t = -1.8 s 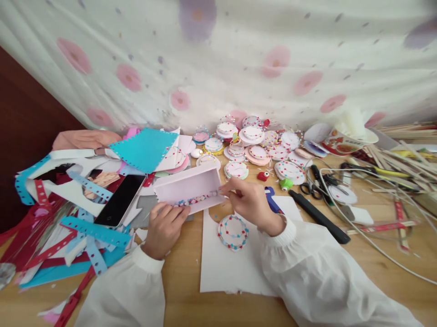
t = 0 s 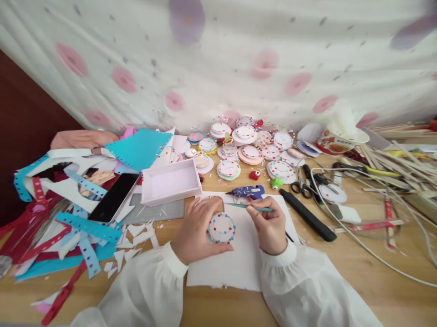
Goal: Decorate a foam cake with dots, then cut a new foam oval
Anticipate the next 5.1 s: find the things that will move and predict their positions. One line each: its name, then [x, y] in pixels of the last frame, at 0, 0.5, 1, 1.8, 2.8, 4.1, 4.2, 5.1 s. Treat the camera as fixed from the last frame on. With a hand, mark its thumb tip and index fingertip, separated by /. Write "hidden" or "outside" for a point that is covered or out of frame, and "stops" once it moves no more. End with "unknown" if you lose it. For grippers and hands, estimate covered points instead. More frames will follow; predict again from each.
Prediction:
white foam cake with red and blue dots: [221, 229] [222, 242] stops
teal tweezers: [250, 207] [240, 212] [234, 216] [245, 212] [197, 233] [191, 234] [191, 235] [191, 238]
blue hot glue gun: [250, 193] [250, 193] [250, 193] [250, 193] [250, 193] [248, 201] [248, 203] [250, 205]
left hand: [233, 250]/[225, 206] [204, 216]/[208, 214] [205, 216]/[209, 218] [201, 212]/[207, 215] [209, 210]/[200, 234] [208, 219]/[191, 240] [209, 222]/[191, 240] [209, 226]/[191, 244]
right hand: [248, 207]/[256, 207] [236, 213]/[244, 214] [231, 216]/[239, 216] [239, 213]/[247, 215] [249, 208]/[263, 200] [249, 212]/[261, 207] [250, 213]/[262, 208] [253, 213]/[262, 210]

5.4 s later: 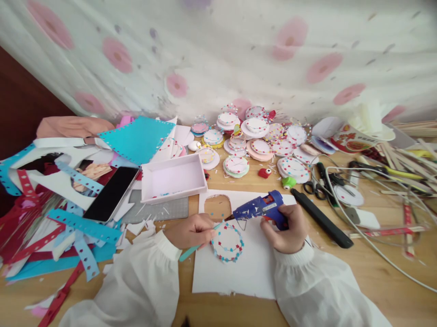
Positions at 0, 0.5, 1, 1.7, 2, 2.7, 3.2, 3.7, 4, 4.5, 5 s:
white foam cake with red and blue dots: [227, 243] [227, 243] [227, 243] [227, 243] [224, 239] stops
teal tweezers: [198, 244] [199, 243] [218, 245] [275, 244] [282, 231] [266, 229] [265, 230] [265, 227] [263, 228] stops
blue hot glue gun: [262, 208] [264, 200] [266, 192] stops
left hand: [219, 232]/[198, 249] [219, 232]/[197, 248] [227, 220]/[215, 246] [248, 218]/[243, 247] [239, 254]/[235, 222] [234, 242]/[227, 225] [234, 241]/[227, 226] [234, 240]/[228, 225] [234, 241]/[228, 226] stops
right hand: [266, 216]/[277, 215] [267, 210]/[279, 204] [265, 207]/[281, 194] [267, 237]/[279, 248] [278, 221]/[289, 226] [262, 221]/[274, 225] [261, 222]/[270, 225] [261, 220]/[269, 222] [260, 221]/[267, 224] stops

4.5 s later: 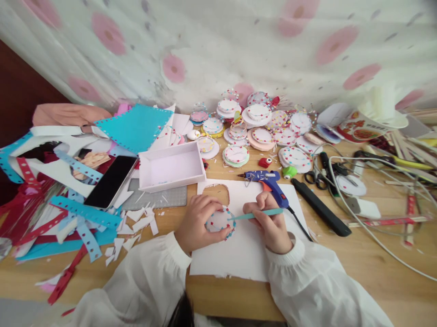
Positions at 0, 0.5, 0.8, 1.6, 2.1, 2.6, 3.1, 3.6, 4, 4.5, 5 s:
white foam cake with red and blue dots: [220, 223] [219, 224] [220, 224] [220, 222] [223, 221] [226, 222] [226, 223] [225, 223] [226, 222] [223, 214] [223, 216]
teal tweezers: [258, 214] [256, 215] [254, 216] [257, 214] [259, 211] [258, 213] [257, 214] [258, 212] [263, 204] [266, 213] [263, 215]
left hand: [230, 228]/[225, 214] [229, 229]/[224, 216] [228, 228]/[224, 217] [225, 224]/[218, 197] [215, 214]/[214, 229] [217, 214]/[214, 227] [217, 216]/[214, 227] [219, 217]/[214, 230] [218, 215]/[214, 228] [216, 213]/[213, 223] [217, 217]/[214, 225]
right hand: [254, 207]/[262, 209] [253, 208]/[261, 210] [251, 209]/[260, 212] [254, 205]/[263, 208] [256, 204]/[266, 206] [256, 205]/[265, 209] [253, 207]/[262, 209] [257, 205]/[265, 207] [269, 197]/[271, 201] [258, 206]/[263, 209] [253, 209]/[261, 213]

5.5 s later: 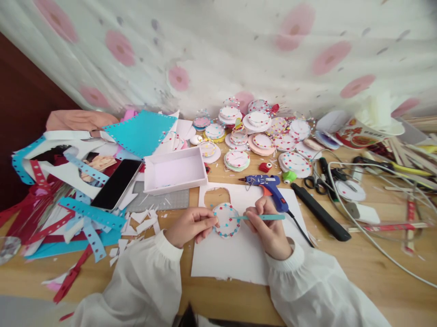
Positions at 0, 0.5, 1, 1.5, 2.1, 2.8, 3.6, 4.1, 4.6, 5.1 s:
white foam cake with red and blue dots: [226, 220] [227, 222] [225, 221] [226, 220] [219, 207] [220, 208] [221, 211] [222, 212] [217, 210] [216, 209]
teal tweezers: [260, 217] [259, 218] [257, 219] [259, 218] [262, 216] [261, 218] [258, 220] [263, 213] [249, 211] [243, 220]
left hand: [220, 219]/[216, 229] [220, 219]/[216, 229] [219, 217]/[215, 226] [219, 217]/[215, 226] [214, 207]/[217, 216] [217, 219]/[214, 221] [215, 220]/[214, 222] [217, 229]/[218, 225] [221, 227]/[221, 223] [220, 221]/[218, 220]
right hand: [250, 211]/[260, 216] [248, 211]/[260, 217] [246, 213]/[258, 218] [251, 212]/[261, 216] [254, 210]/[261, 214] [253, 214]/[259, 219] [250, 217]/[254, 225] [262, 208]/[266, 218] [246, 205]/[251, 216] [241, 214]/[245, 223]

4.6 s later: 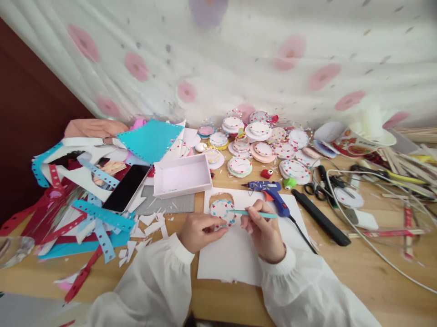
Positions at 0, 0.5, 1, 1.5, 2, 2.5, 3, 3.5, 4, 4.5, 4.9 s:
teal tweezers: [253, 213] [247, 222] [248, 224] [251, 223] [251, 224] [251, 224] [257, 238] [227, 231] [234, 233] [224, 235] [215, 239]
left hand: [227, 229]/[226, 225] [225, 223]/[223, 222] [224, 222]/[221, 224] [224, 221]/[220, 224] [224, 221]/[221, 223] [224, 222]/[221, 224] [223, 218]/[227, 230] [213, 207]/[219, 220] [217, 214]/[229, 223] [221, 214]/[233, 222] [215, 215]/[217, 237]
right hand: [251, 208]/[254, 218] [245, 216]/[249, 226] [245, 218]/[248, 226] [247, 217]/[250, 226] [247, 221]/[249, 226] [247, 220]/[249, 226] [244, 232]/[245, 232] [241, 264]/[232, 233] [234, 235]/[229, 234] [232, 256]/[225, 231] [264, 196]/[287, 190]

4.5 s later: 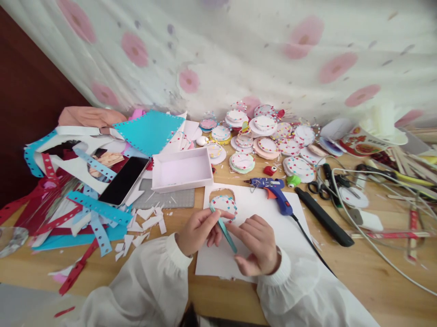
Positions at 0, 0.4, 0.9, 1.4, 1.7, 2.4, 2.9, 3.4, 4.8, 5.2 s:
teal tweezers: [225, 232] [215, 236] [206, 229] [208, 237] [207, 238] [206, 239] [206, 240] [206, 241] [206, 242] [230, 250]
blue hot glue gun: [270, 187] [270, 186] [274, 190] [264, 201] [264, 203] [266, 206] [265, 206] [266, 207] [265, 190] [267, 192]
left hand: [222, 210]/[233, 219] [216, 211]/[217, 234] [218, 213]/[207, 231] [224, 223]/[209, 242] [222, 225]/[208, 243] [223, 227]/[207, 245] [223, 227]/[208, 245] [222, 226]/[208, 245] [217, 216]/[227, 239] [230, 218]/[237, 237]
right hand: [232, 254]/[226, 228] [267, 193]/[290, 188] [261, 199]/[283, 191] [256, 210]/[278, 198] [257, 212]/[274, 203] [260, 212]/[270, 213] [261, 213]/[271, 212] [261, 214]/[270, 213] [262, 199]/[274, 191] [226, 246]/[228, 250]

